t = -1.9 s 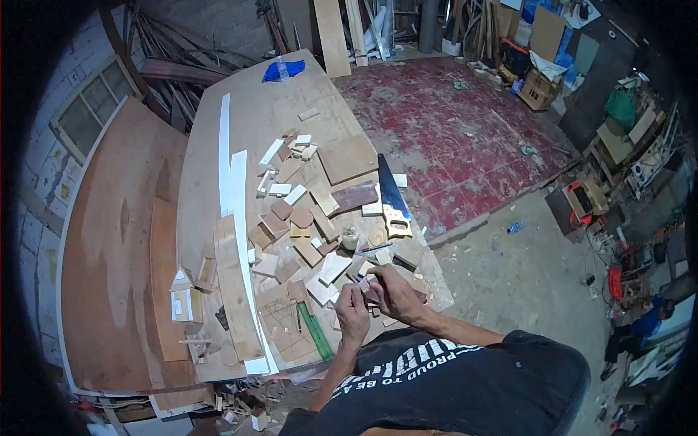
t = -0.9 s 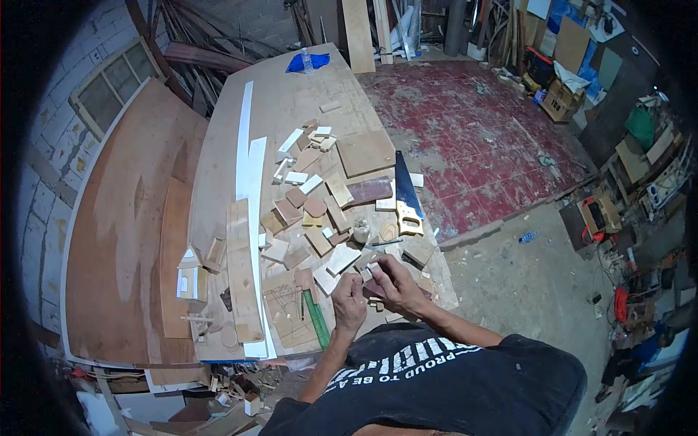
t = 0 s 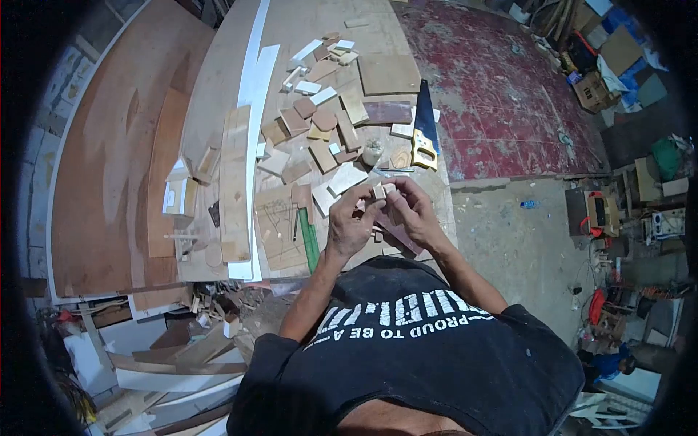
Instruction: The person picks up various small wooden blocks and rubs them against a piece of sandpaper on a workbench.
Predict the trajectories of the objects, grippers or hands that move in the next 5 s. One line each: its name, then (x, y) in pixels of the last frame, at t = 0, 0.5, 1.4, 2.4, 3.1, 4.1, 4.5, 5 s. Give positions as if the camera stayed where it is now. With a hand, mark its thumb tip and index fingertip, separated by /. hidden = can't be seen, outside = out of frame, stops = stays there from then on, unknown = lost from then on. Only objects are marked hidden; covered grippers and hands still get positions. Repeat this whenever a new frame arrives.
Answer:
small thin wooden slat: (365, 202) (367, 201) (345, 227) (321, 245) (281, 285) (351, 274) (347, 260) (349, 254)
small thin wooden slat: (381, 192) (386, 192) (360, 223) (332, 234) (292, 208) (286, 206) stops
left hand: (383, 207)/(373, 188) (381, 208)/(380, 201) (350, 231)/(350, 220) (323, 246)/(323, 247) (283, 281)/(284, 283) (351, 278)/(350, 278) (351, 260)/(344, 253) (355, 255)/(345, 244)
right hand: (391, 192)/(383, 187) (395, 197)/(388, 188) (365, 221)/(363, 219) (333, 243)/(332, 227) (286, 208)/(295, 210) (360, 273)/(355, 268) (368, 249)/(365, 247) (356, 245)/(355, 244)

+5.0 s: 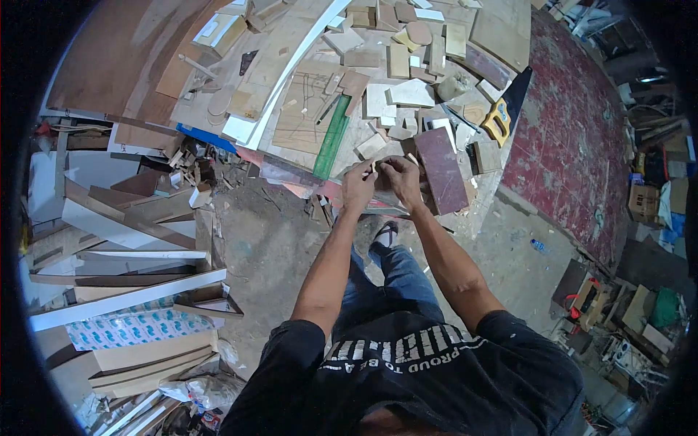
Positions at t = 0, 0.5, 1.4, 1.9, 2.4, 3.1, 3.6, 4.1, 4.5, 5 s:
maroon sandpaper-covered block: (441, 170) (441, 170) (441, 170) (438, 166) (396, 176) (396, 180) (399, 174) (395, 179) (399, 175) (394, 181)
small pale rectangular wood block: (376, 169) (379, 171) (402, 185) (415, 193) stops
left hand: (375, 175)/(372, 157) (371, 175)/(370, 158) (363, 165)/(366, 161) (375, 166)/(371, 166) (373, 165)/(370, 167) (373, 166)/(368, 165) (372, 170)/(372, 164) stops
right hand: (384, 165)/(382, 163) (381, 166)/(381, 161) (375, 171)/(372, 160) (441, 199)/(462, 184) (409, 204)/(418, 189) (409, 207)/(418, 196) (409, 205)/(419, 186) (411, 207)/(418, 192) (411, 205)/(422, 195) (406, 211)/(414, 197)

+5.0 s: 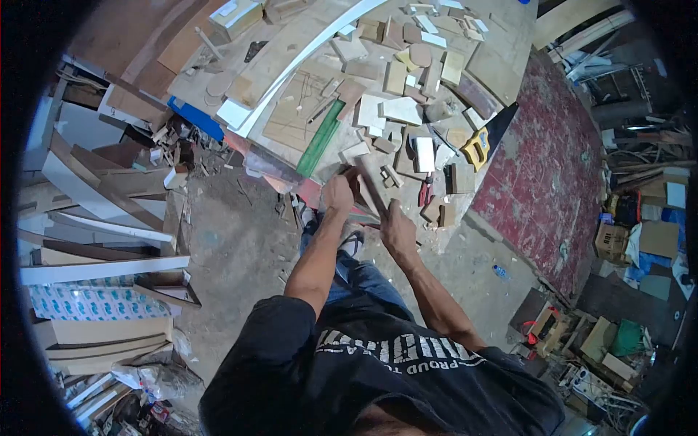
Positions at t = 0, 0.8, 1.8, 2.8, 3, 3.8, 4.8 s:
maroon sandpaper-covered block: (374, 187) (418, 155) stops
small thin wooden slat: (353, 174) (353, 161) (409, 94) (396, 102) (398, 100) (373, 85) (378, 123)
left hand: (354, 177)/(354, 175) (361, 168)/(354, 156) (403, 79)/(407, 87) (395, 88)/(402, 104) (400, 79)/(411, 96) (369, 61)/(387, 74) (374, 113)/(381, 127)
right hand: (381, 217)/(390, 205) (392, 162)/(395, 159) (410, 104)/(418, 107) (402, 115)/(407, 120) (405, 111)/(412, 120) (434, 99)/(435, 96) (383, 142)/(381, 135)

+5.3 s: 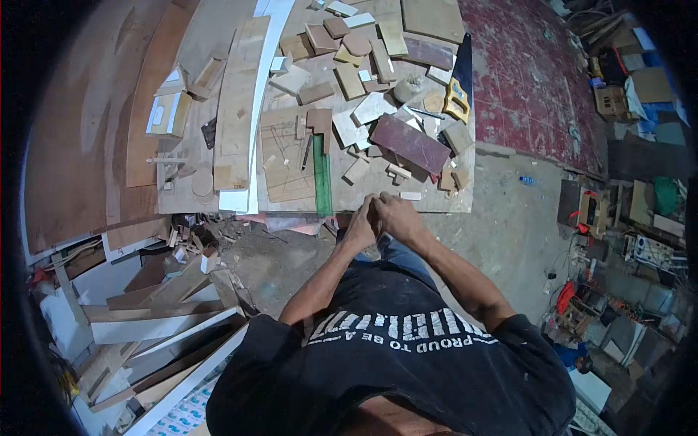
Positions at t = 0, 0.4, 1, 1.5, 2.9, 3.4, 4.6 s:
maroon sandpaper-covered block: (410, 145) (410, 145) (410, 145) (410, 145) (410, 145) (401, 147) (395, 200)
small thin wooden slat: (373, 202) (389, 206) (407, 218) (370, 192) stops
left hand: (378, 219)/(376, 196) (393, 222)/(389, 200) (400, 216)/(397, 202) (375, 191)/(369, 179) (364, 187)/(366, 183) (375, 188)/(373, 184) (375, 189)/(371, 184)
right hand: (381, 214)/(381, 207) (396, 219)/(394, 213) (421, 231)/(425, 224) (423, 207)/(420, 205) (372, 196)/(375, 186) (421, 166)/(434, 149) (417, 216)/(425, 209)

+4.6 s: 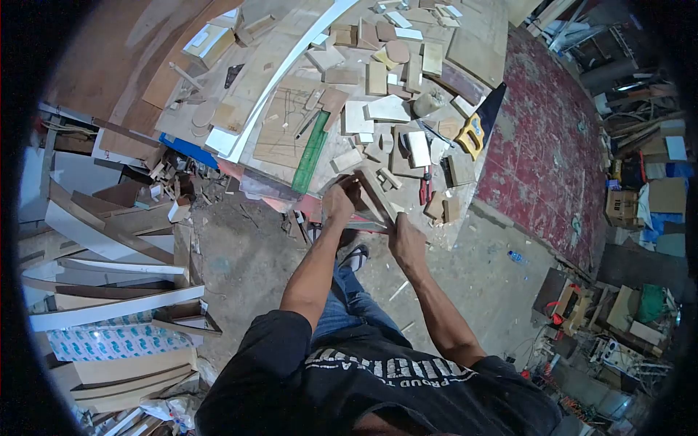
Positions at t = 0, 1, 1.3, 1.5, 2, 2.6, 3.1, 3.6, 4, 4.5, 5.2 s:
maroon sandpaper-covered block: (375, 198) (379, 199) (376, 199) (399, 169) (404, 133) stops
small thin wooden slat: (351, 185) (354, 183) (351, 185) (359, 183) (348, 147) (329, 131) (381, 91) (391, 88) (401, 81) (393, 92) (420, 106)
left hand: (359, 184)/(357, 178) (352, 187)/(348, 184) (358, 192)/(357, 182) (362, 188)/(355, 174) (356, 155)/(344, 141) (325, 148)/(331, 131) (385, 104)/(384, 90) (385, 101)/(392, 86) (388, 96)/(395, 81) (391, 107)/(407, 90) (414, 114)/(421, 103)
right hand: (392, 224)/(402, 220) (392, 230)/(399, 223) (394, 234)/(402, 224) (405, 191)/(413, 184) (356, 148)/(362, 148) (341, 142)/(347, 143) (400, 108)/(402, 106) (407, 102)/(408, 99) (410, 103)/(412, 98) (410, 109)/(414, 102) (420, 119)/(427, 112)

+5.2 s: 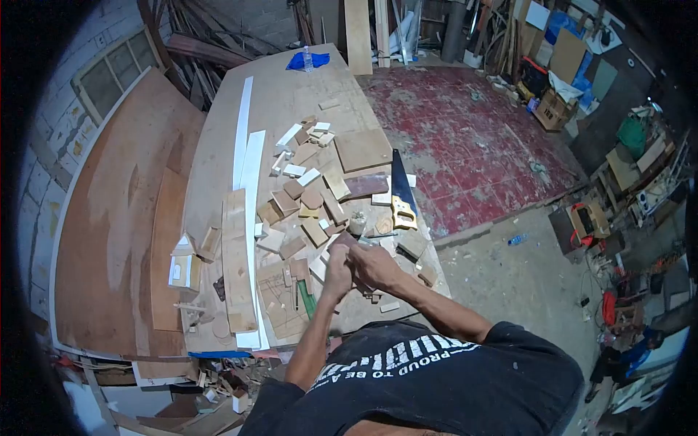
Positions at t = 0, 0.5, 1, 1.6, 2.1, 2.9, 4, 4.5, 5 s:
small thin wooden slat: (348, 253) (348, 258) (347, 259) (357, 277) (359, 286) (354, 293) (338, 277) (337, 254) (316, 255)
left hand: (349, 258)/(348, 248) (351, 265)/(349, 254) (350, 262)/(350, 249) (354, 265)/(364, 269) (355, 271)/(364, 276) (355, 298)/(354, 287) (337, 256)/(348, 258) (345, 254)/(340, 230) (314, 246)/(320, 229)
right hand: (353, 263)/(354, 254) (354, 269)/(357, 264) (358, 267)/(362, 262) (366, 279)/(366, 268) (373, 281)/(370, 276) (358, 291)/(363, 302) (354, 265)/(343, 255) (345, 245)/(349, 245) (357, 240)/(351, 235)

